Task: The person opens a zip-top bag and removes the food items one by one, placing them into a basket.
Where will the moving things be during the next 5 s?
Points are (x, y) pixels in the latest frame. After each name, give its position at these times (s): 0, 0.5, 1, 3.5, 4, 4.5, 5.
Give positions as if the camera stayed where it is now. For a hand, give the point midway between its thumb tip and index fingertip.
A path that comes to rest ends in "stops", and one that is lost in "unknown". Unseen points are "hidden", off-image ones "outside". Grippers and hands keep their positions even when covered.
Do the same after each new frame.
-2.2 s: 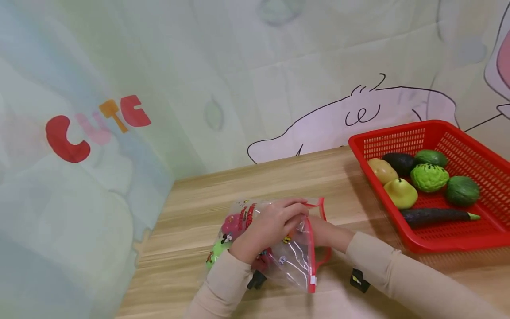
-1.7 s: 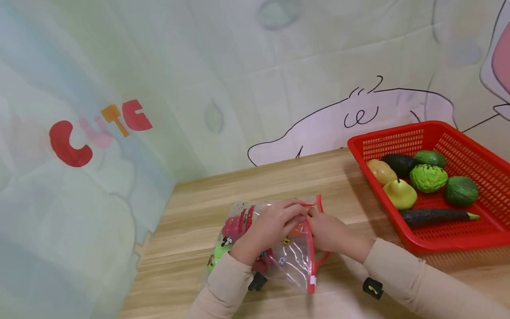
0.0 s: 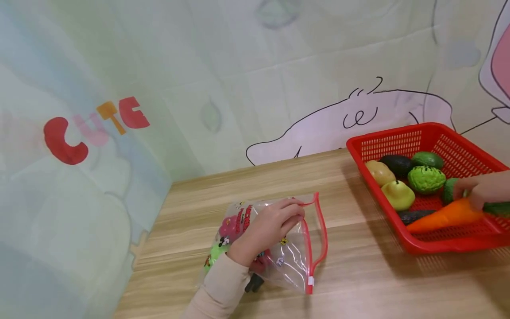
red bell pepper: (260, 260) (260, 260) (260, 260) hidden hidden (283, 241) (311, 237)

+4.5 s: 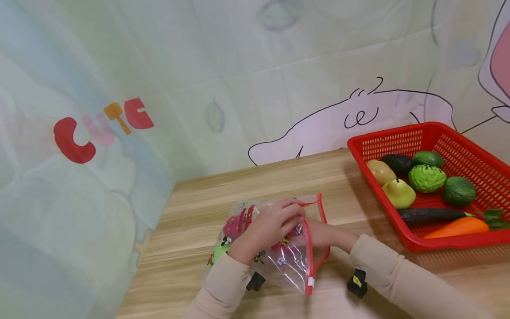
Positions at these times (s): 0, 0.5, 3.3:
red bell pepper: (284, 238) (312, 234) (436, 196)
right hand: (276, 231) (298, 230) (413, 185)

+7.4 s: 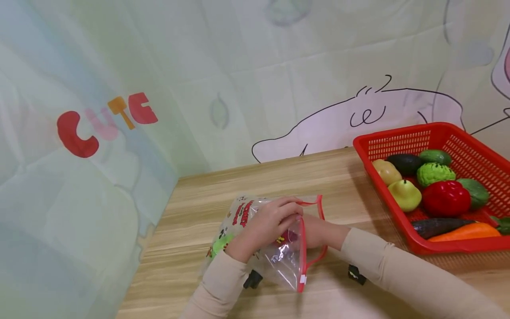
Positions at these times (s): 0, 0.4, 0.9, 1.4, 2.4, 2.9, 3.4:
clear zip-top bag with red zipper: (267, 242) (270, 242) (265, 240) (263, 233) (254, 229) stops
red bell pepper: (288, 235) (304, 237) (335, 235) (389, 194) hidden hidden (495, 210)
left hand: (290, 215) (295, 216) (293, 212) (290, 206) (278, 203) stops
right hand: (273, 236) (286, 239) (313, 240) (363, 195) unknown

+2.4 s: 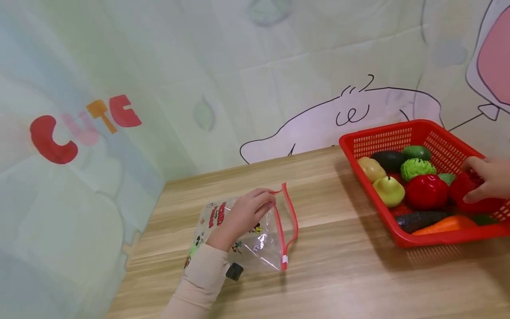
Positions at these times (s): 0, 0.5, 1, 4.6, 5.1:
clear zip-top bag with red zipper: (243, 231) (244, 232) (243, 232) (267, 251) (265, 248)
bright green toy fruit: (195, 252) (195, 252) (195, 252) hidden (287, 252)
left hand: (266, 203) (266, 204) (266, 205) (290, 225) (288, 222)

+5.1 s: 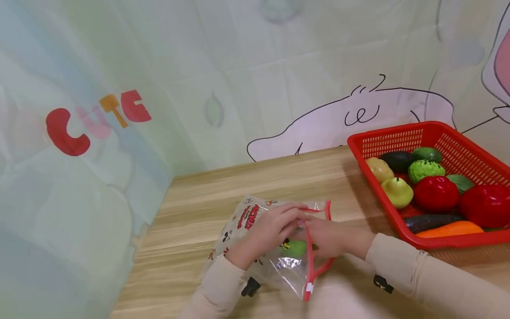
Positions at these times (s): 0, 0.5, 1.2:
clear zip-top bag with red zipper: (271, 245) (262, 245) (254, 241)
bright green toy fruit: (295, 249) (325, 231) (402, 170)
left hand: (294, 220) (290, 220) (281, 216)
right hand: (284, 243) (308, 239) (379, 178)

